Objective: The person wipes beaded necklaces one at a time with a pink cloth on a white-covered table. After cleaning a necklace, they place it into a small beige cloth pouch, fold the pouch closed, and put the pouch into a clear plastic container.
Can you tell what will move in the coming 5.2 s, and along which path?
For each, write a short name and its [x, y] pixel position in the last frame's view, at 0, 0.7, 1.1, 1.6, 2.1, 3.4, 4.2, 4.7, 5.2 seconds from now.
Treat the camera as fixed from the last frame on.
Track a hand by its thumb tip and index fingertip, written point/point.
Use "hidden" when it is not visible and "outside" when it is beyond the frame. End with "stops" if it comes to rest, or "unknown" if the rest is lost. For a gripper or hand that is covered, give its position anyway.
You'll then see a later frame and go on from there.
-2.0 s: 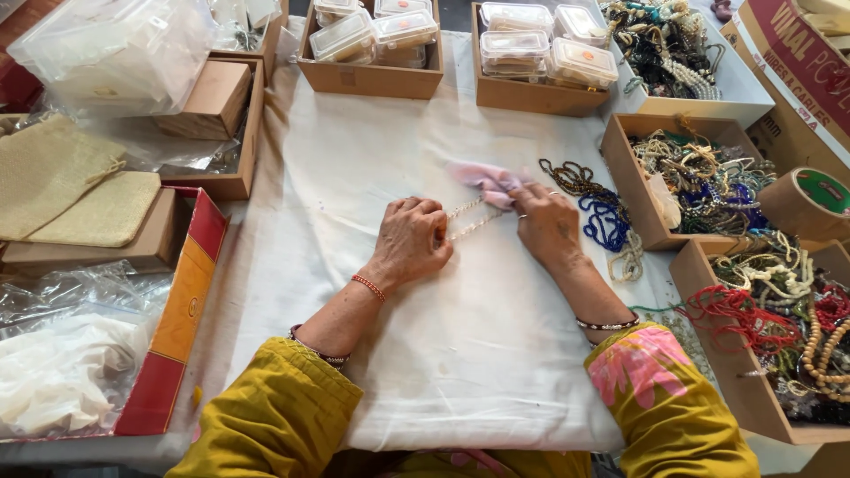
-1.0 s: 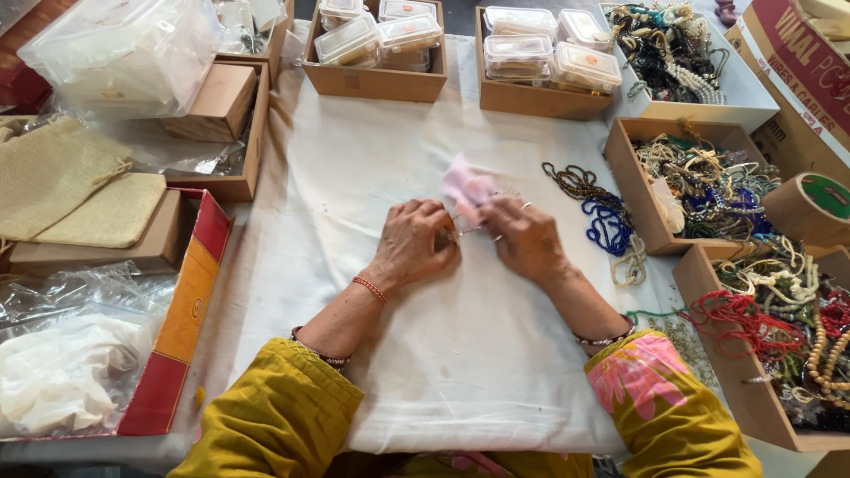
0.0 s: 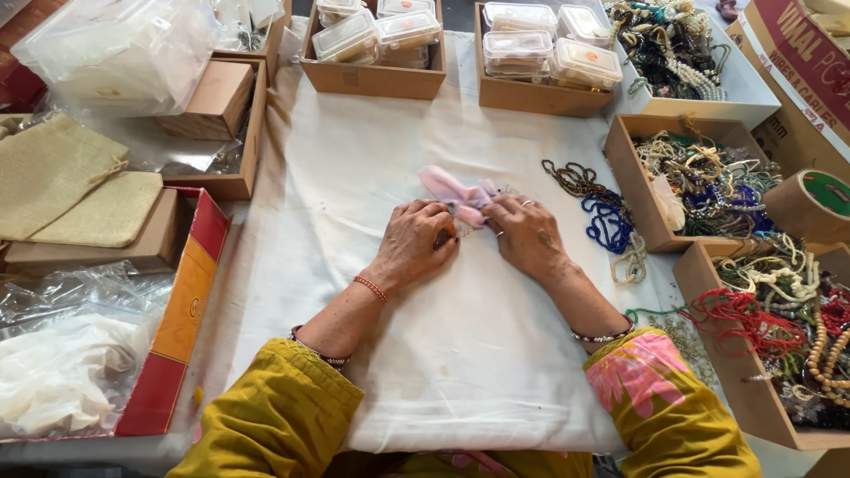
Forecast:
pink cloth: [458, 194] [461, 195] [511, 174] [478, 185] [456, 195] [464, 195] [480, 189] [449, 209] [498, 177]
clear bead necklace: [478, 223] [485, 213] [480, 216] [474, 223] [481, 220] [475, 233] [478, 231] [510, 211] [480, 227]
left hand: [452, 243]/[449, 230] [453, 243]/[452, 229] [447, 239]/[430, 246] [451, 246]/[445, 240] [458, 250]/[455, 238] [460, 260]/[456, 248] [455, 244]/[459, 241] [441, 233]/[436, 220] [442, 233]/[435, 227]
right hand: [494, 223]/[483, 207] [480, 228]/[476, 215] [522, 198]/[525, 191] [504, 212]/[503, 194] [482, 228]/[474, 212] [489, 223]/[482, 207] [503, 212]/[501, 201] [472, 235]/[465, 220] [516, 205]/[514, 193]

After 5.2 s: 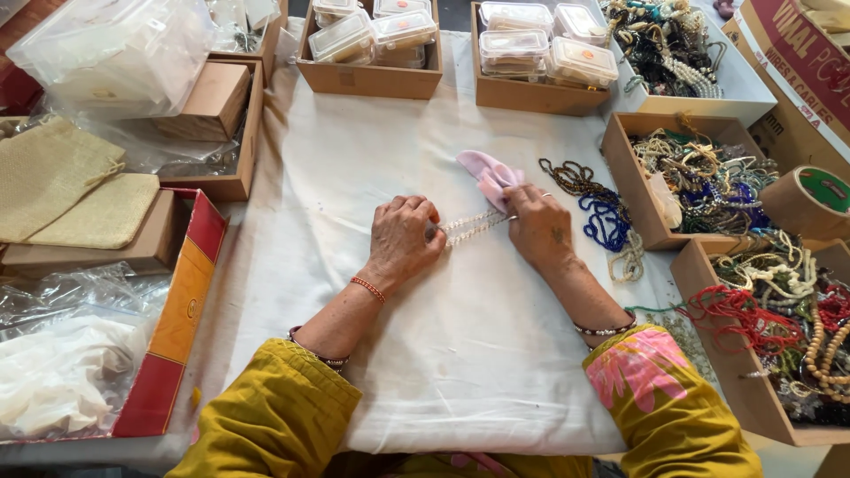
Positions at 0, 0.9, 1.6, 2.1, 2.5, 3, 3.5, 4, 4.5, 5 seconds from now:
pink cloth: [493, 175] [442, 212] [444, 208] [493, 173] [473, 189] [448, 208] [503, 173] [500, 180] [449, 194] [507, 171]
clear bead necklace: [475, 226] [515, 209] [509, 210] [481, 224] [468, 230] [515, 211] [476, 234] [479, 221] [524, 207] [483, 218]
left hand: [437, 233]/[430, 227] [438, 232]/[432, 220] [449, 237]/[438, 223] [453, 241]/[432, 243] [445, 237]/[432, 240] [452, 244]/[448, 232] [430, 226]/[425, 225] [448, 238]/[438, 230] [450, 237]/[452, 232] [444, 237]/[446, 232]
right hand: [511, 203]/[509, 191] [464, 238]/[460, 225] [467, 236]/[461, 222] [509, 201]/[511, 193] [497, 213]/[494, 203] [468, 238]/[463, 229] [520, 204]/[517, 191] [517, 201]/[519, 191] [471, 228]/[469, 213] [519, 196]/[519, 187]

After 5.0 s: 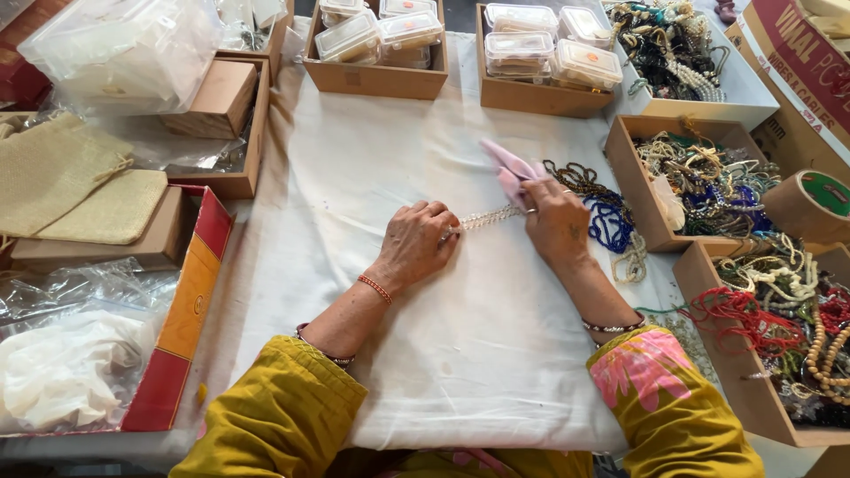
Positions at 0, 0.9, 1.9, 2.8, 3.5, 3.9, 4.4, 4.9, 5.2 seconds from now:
pink cloth: [514, 171] [452, 198] [480, 184] [499, 172] [487, 178] [449, 189] [462, 192] [461, 191] [473, 182]
clear bead necklace: [490, 218] [529, 207] [476, 221] [486, 217] [480, 219] [532, 205] [537, 206] [532, 210] [452, 219]
left hand: [451, 236]/[453, 231] [461, 251]/[453, 241] [458, 237]/[445, 227] [460, 250]/[463, 219] [451, 233]/[444, 224] [460, 233]/[457, 222] [474, 245]/[466, 232] [460, 234]/[461, 222] [443, 215]/[440, 211]
right hand: [526, 197]/[526, 188] [486, 228]/[473, 217] [505, 210]/[502, 205] [520, 205]/[520, 196] [509, 210]/[508, 201] [474, 226]/[473, 208] [479, 226]/[481, 215] [472, 230]/[482, 220] [483, 219]/[494, 215]

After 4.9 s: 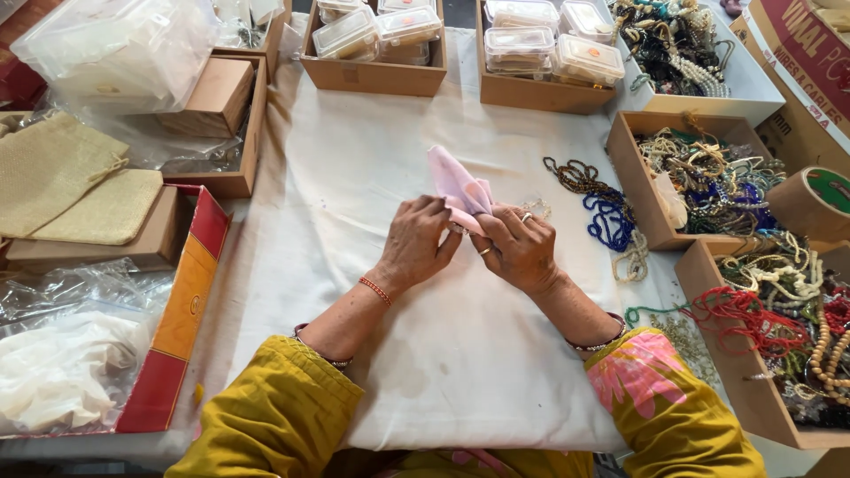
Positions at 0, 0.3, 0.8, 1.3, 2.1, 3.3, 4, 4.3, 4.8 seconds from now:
pink cloth: [460, 189] [471, 180] [549, 159] [467, 169] [451, 189] [507, 171] [500, 177] [485, 176] [499, 182]
clear bead necklace: [531, 207] [451, 217] [483, 209] [511, 199] [528, 202] [491, 219] [486, 217] [479, 223] [486, 218]
left hand: [458, 232]/[460, 219] [441, 213]/[439, 209] [427, 203]/[424, 203] [456, 238]/[455, 227] [454, 235]/[443, 231] stops
right hand: [471, 228]/[481, 218] [482, 216]/[493, 212] [543, 181]/[556, 172] [481, 217]/[474, 185] [477, 227]/[471, 205] [532, 198]/[536, 179] [525, 198]/[523, 181] [498, 210]/[501, 197] [521, 204]/[521, 191]

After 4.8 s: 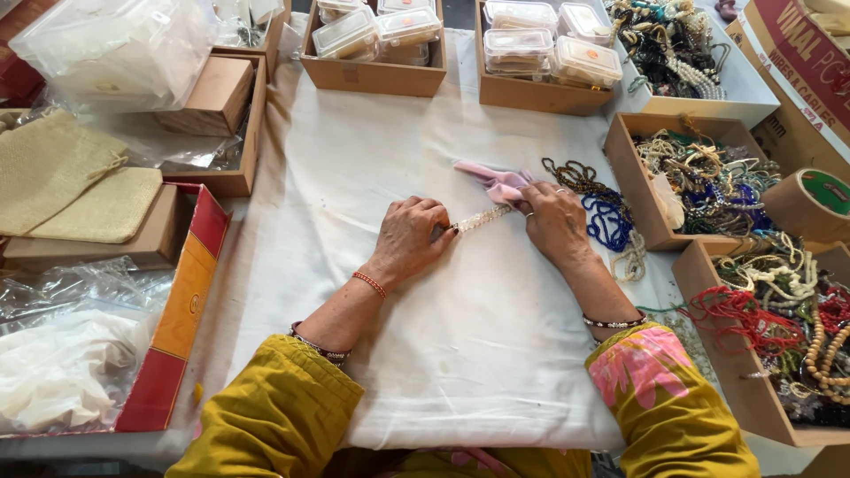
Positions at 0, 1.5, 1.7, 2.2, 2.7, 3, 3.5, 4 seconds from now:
pink cloth: [499, 182] [509, 174] [508, 170] [498, 182] [453, 200] [514, 176] [461, 195] [488, 176]
clear bead necklace: [486, 218] [491, 217] [487, 220] [488, 218] [535, 204] [496, 214] [530, 203] [479, 222]
right hand: [521, 203]/[521, 191] [523, 196]/[536, 181] [522, 194]/[528, 182] [516, 201]/[517, 177] [487, 225]/[475, 206] [537, 196]/[537, 175] [487, 219]/[481, 204] [509, 210]/[501, 199]

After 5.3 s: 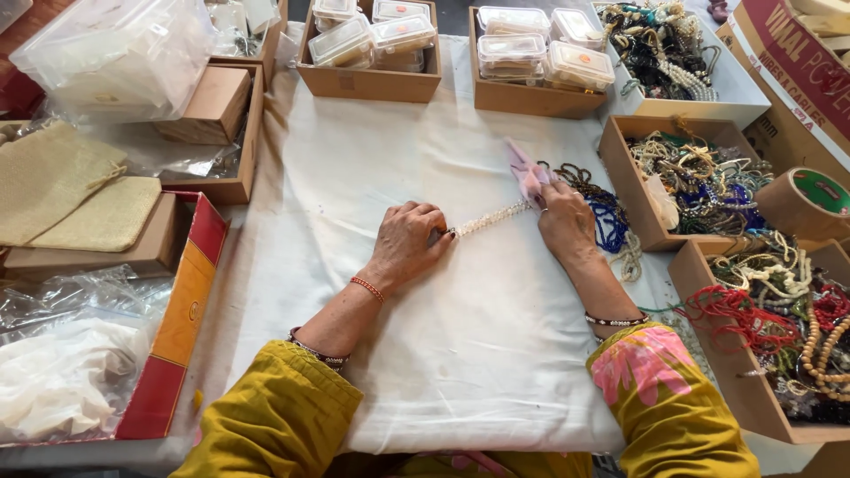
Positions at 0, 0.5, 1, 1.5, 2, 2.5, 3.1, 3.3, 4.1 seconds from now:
pink cloth: [529, 174] [459, 191] [473, 193] [446, 238] [474, 206] [524, 186] [489, 197] [532, 180] [535, 185]
clear bead necklace: [495, 216] [524, 206] [508, 211] [526, 206] [534, 204] [488, 212] [480, 220] [495, 213] [500, 216]
left hand: [450, 236]/[440, 232] [452, 238]/[440, 234] [443, 227]/[439, 179] [463, 242]/[464, 215] [440, 231]/[442, 217] [441, 228]/[440, 221] [450, 232]/[445, 225] stops
right hand: [550, 205]/[543, 187] [498, 225]/[482, 207] [492, 221]/[489, 205] [476, 254]/[453, 224] [471, 228]/[483, 191] [554, 205]/[540, 178] [511, 218]/[499, 184] [557, 200]/[548, 174] [567, 199]/[552, 181]

